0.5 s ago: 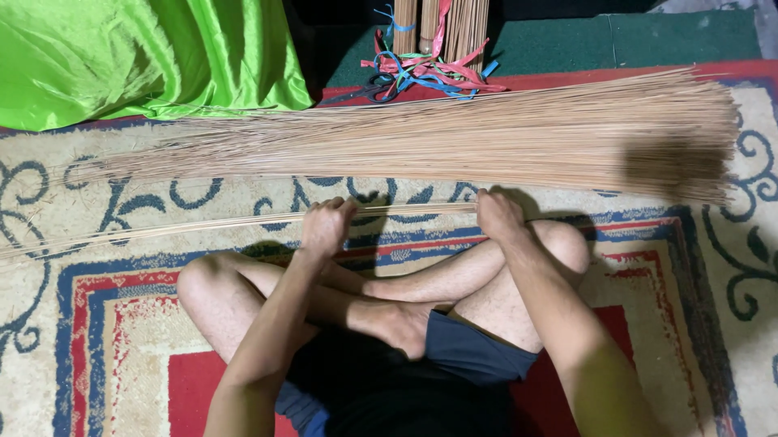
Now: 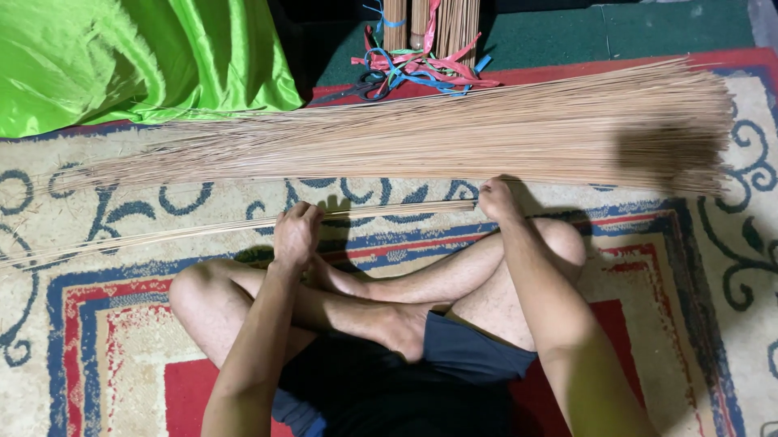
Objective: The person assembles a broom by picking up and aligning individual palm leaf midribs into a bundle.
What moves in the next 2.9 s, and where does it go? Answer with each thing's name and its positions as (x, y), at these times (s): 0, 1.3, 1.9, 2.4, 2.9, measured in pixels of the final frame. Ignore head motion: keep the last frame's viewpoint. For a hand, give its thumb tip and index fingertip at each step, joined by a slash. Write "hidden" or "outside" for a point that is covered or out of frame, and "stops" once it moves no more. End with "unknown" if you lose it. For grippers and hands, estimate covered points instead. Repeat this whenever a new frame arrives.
right hand: (484, 190)/(477, 195) (479, 180)/(485, 187) (476, 182)/(481, 191) (476, 193)/(478, 201) (470, 213)/(459, 215)

